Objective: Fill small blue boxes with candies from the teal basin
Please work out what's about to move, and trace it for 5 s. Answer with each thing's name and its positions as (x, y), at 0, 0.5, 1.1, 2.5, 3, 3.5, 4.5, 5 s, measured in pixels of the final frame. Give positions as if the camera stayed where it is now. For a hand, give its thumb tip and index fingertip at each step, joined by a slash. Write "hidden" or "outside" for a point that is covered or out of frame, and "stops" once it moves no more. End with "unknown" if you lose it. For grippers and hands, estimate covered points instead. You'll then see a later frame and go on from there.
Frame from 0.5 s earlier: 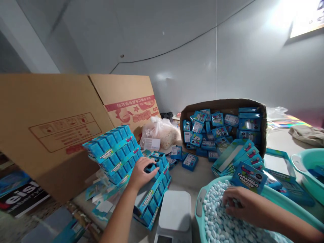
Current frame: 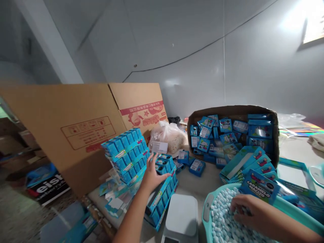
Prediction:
small blue candy box: (161, 170) (159, 174) (161, 172) (158, 179) (159, 174) stops
small blue candy box: (259, 188) (259, 188) (259, 188) (259, 188) (259, 188) (259, 188) (246, 185) (252, 178)
left hand: (167, 172)/(157, 154) (168, 177)/(154, 158) (173, 180)/(154, 159) (165, 187)/(148, 165) (162, 190)/(147, 167) (162, 189)/(146, 169) outside/(247, 224) outside/(251, 231)

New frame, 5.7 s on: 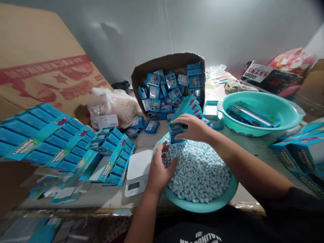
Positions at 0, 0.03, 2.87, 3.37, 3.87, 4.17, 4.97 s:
small blue candy box: (178, 132) (176, 133) (133, 162) stops
small blue candy box: hidden hidden hidden hidden (161, 130) (163, 130) (171, 133)

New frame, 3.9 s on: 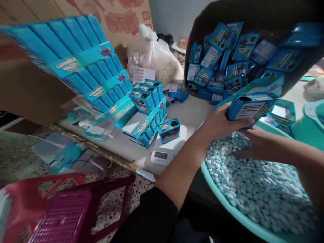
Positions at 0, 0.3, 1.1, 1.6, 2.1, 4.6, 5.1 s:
small blue candy box: (250, 108) (254, 109) (249, 118) (248, 120) (255, 129) (247, 134) (247, 134)
handful of pale blue candies: hidden hidden hidden (270, 138) outside (295, 94) (296, 93)
left hand: (259, 121)/(250, 110) (256, 123)/(248, 111) (249, 131)/(244, 118) (247, 131)/(244, 121) (249, 138)/(246, 126) unknown
right hand: (233, 149)/(227, 119) (237, 160)/(225, 131) (241, 165)/(226, 141) (261, 157)/(249, 143) (304, 84)/(301, 75) (301, 74)/(283, 83) (308, 71)/(280, 84)

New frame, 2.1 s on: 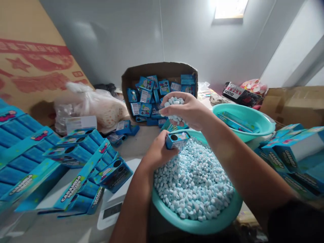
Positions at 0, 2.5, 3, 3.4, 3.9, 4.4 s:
small blue candy box: (177, 140) (174, 146) (174, 146) (174, 146) (176, 149) (173, 145)
handful of pale blue candies: (175, 108) (177, 114) (178, 113) (176, 114) (178, 120) (175, 124)
right hand: (160, 114)/(164, 108) (168, 106)/(170, 110) (170, 104)/(170, 111) (168, 107)/(170, 111) (167, 113)/(174, 112) (166, 116)/(173, 113)

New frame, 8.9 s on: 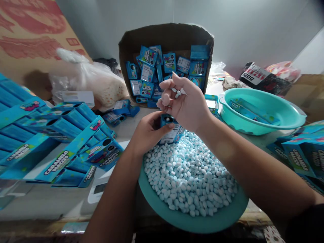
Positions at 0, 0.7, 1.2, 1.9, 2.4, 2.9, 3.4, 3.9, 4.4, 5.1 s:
handful of pale blue candies: hidden hidden hidden (195, 139) (192, 128) (189, 115) (184, 100) (181, 102) (179, 107) (177, 106)
left hand: (177, 125)/(174, 117) (178, 126)/(173, 121) (178, 131)/(176, 116) (178, 130)/(176, 116) (178, 135)/(176, 121) (179, 133)/(177, 121) (182, 133)/(182, 122) stops
right hand: (175, 64)/(163, 88) (167, 73)/(161, 96) (187, 136)/(189, 124) (192, 143)/(191, 143) unknown

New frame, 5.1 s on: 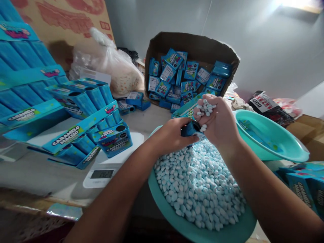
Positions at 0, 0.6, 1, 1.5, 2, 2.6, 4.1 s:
small blue candy box: (192, 130) (192, 131) (192, 130) (194, 131) (195, 131) (188, 127) (154, 131)
left hand: (199, 139)/(198, 128) (199, 139)/(197, 129) (199, 138)/(197, 129) (199, 139)/(197, 132) (199, 137)/(200, 127) (198, 133)/(196, 120) (156, 120)/(158, 121)
right hand: (205, 95)/(207, 99) (211, 92)/(209, 100) (214, 90)/(213, 103) (219, 91)/(221, 110) (223, 89)/(223, 111) (192, 117)/(195, 126) (201, 115)/(200, 117)

